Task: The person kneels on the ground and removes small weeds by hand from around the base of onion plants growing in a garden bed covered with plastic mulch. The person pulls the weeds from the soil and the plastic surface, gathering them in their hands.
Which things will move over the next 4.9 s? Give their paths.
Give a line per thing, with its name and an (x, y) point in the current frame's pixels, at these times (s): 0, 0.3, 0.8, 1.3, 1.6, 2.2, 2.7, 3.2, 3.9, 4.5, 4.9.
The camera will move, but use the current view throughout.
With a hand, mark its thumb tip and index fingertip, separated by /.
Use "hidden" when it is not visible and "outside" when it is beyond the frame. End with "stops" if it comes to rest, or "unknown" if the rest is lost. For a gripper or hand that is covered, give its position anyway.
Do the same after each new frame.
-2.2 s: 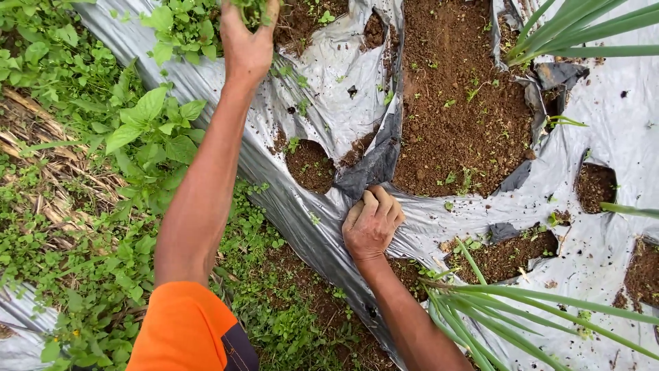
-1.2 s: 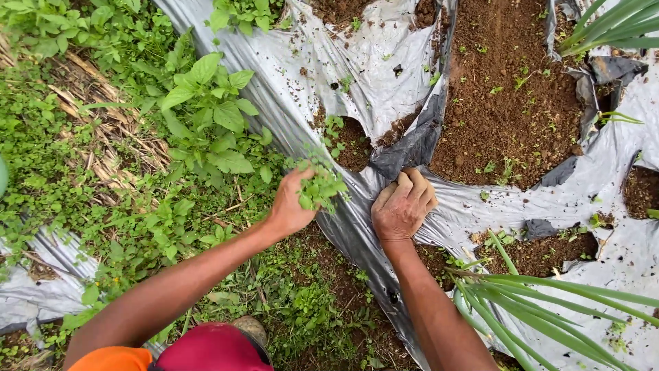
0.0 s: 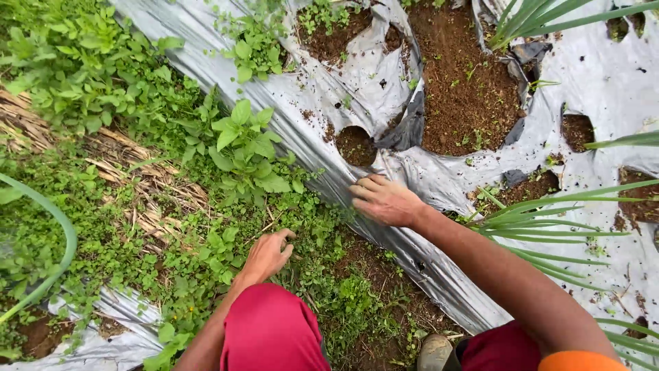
left hand: (292, 248)/(294, 233) (316, 176)/(303, 152) (395, 37)/(358, 30) (391, 27)/(360, 23) (390, 27)/(359, 24) (389, 30)/(358, 23) (389, 30)/(356, 24) (387, 29)/(356, 24) (388, 29)/(357, 25) (389, 30)/(357, 25) (390, 34)/(358, 19)
right hand: (356, 202)/(361, 198) (410, 135)/(413, 128) (431, 37)/(448, 23) outside (407, 11)/(417, 4) outside outside outside (407, 1)/outside outside outside

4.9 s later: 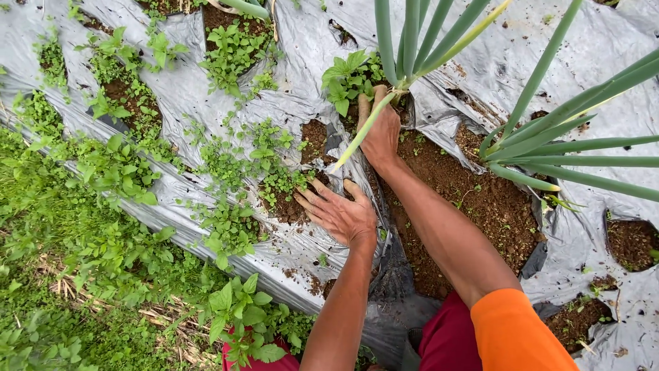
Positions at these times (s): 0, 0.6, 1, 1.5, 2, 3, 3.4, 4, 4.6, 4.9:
bunch of broad-leaved weeds: (350, 78) (378, 96) (342, 128) (351, 132) (367, 65) (352, 119) (349, 122) (346, 126) (347, 85) (357, 127)
right hand: (359, 99)/(367, 93) (375, 119)/(380, 101) (359, 128)/(352, 120) (359, 136)/(358, 131) (358, 77)/(401, 59) (370, 126)/(359, 113) (373, 88)/(369, 63) (348, 137)/(354, 108) (349, 94)/(354, 84) (372, 132)/(369, 130)

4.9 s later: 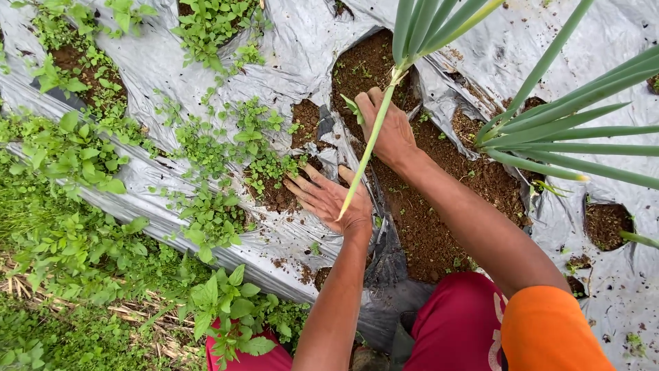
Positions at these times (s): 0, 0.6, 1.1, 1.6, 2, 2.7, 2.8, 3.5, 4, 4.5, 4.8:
bunch of broad-leaved weeds: (353, 108) (367, 99) (348, 84) (393, 105) (367, 112) (359, 134) (358, 128) (354, 121) (373, 142) (428, 164) (370, 238)
left hand: (341, 167)/(304, 166) (340, 168)/(304, 166) (340, 168)/(303, 165) (341, 170)/(306, 167) (340, 169)/(307, 168) (342, 170)/(308, 168) (342, 170)/(307, 168) (342, 171)/(306, 169) (346, 181)/(308, 166) (231, 339)/(231, 321) (244, 356)/(246, 335)
right hand: (364, 114)/(362, 112) (373, 107)/(377, 94) (360, 94)/(360, 90) (401, 107)/(397, 97) (357, 113)/(370, 93) (358, 138)/(363, 123) (356, 135)/(364, 123) (364, 129)/(368, 125) (382, 155)/(384, 150) (412, 167)/(419, 166) (354, 241)/(355, 238)

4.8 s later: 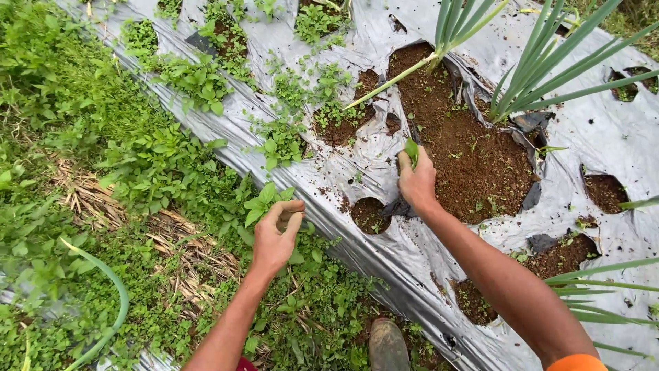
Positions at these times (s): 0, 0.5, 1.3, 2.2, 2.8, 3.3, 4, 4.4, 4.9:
left hand: (299, 217)/(303, 203) (295, 277)/(295, 259) (334, 199)/(328, 189) (349, 168)/(312, 159) (355, 175)/(317, 157) (315, 156)/(314, 138) (314, 91)/(315, 87) (331, 75)/(325, 64) (337, 82)/(338, 80)
right hand: (398, 153)/(398, 155) (370, 186)/(368, 185) (409, 97)/(414, 103) (437, 91)/(439, 94) (356, 179)/(354, 184) (368, 135)/(369, 128) (366, 131)/(370, 115) stops

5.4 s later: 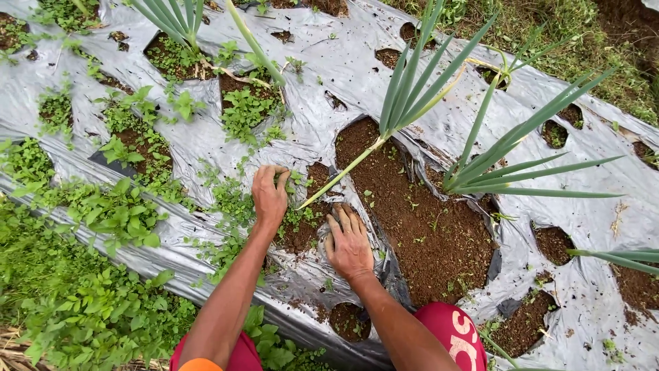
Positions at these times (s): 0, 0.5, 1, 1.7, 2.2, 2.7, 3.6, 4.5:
bunch of small-leaved weeds: (284, 180) (284, 189) (243, 183) (270, 183) (308, 207) (308, 210) (308, 215) hidden
left hand: (285, 174)/(286, 172) (290, 197)/(283, 181) (254, 171)/(252, 167) (284, 174)/(282, 177) (316, 203)/(317, 198) (294, 225)/(290, 211) (312, 221)/(314, 214) (292, 229)/(289, 220)

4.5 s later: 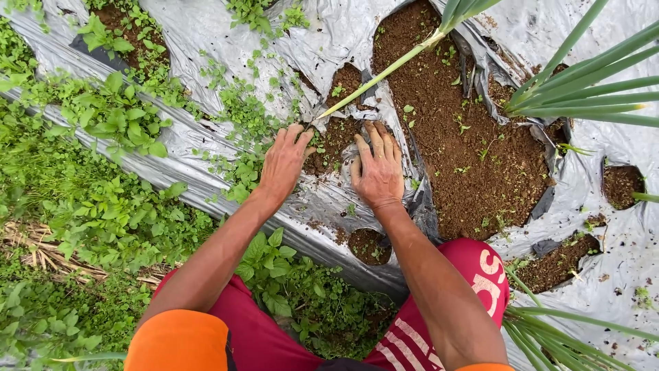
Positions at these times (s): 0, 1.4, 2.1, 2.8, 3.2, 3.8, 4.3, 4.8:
bunch of small-leaved weeds: hidden (250, 113) (219, 114) (242, 101) (230, 98) (249, 90) (245, 91) (256, 102)
left hand: (313, 147)/(309, 136) (270, 127)/(250, 103) (235, 107)/(225, 96) (248, 131)/(245, 118) (235, 106)/(226, 107) (253, 99)/(249, 90) (252, 94)/(247, 90) (257, 109)/(250, 95)

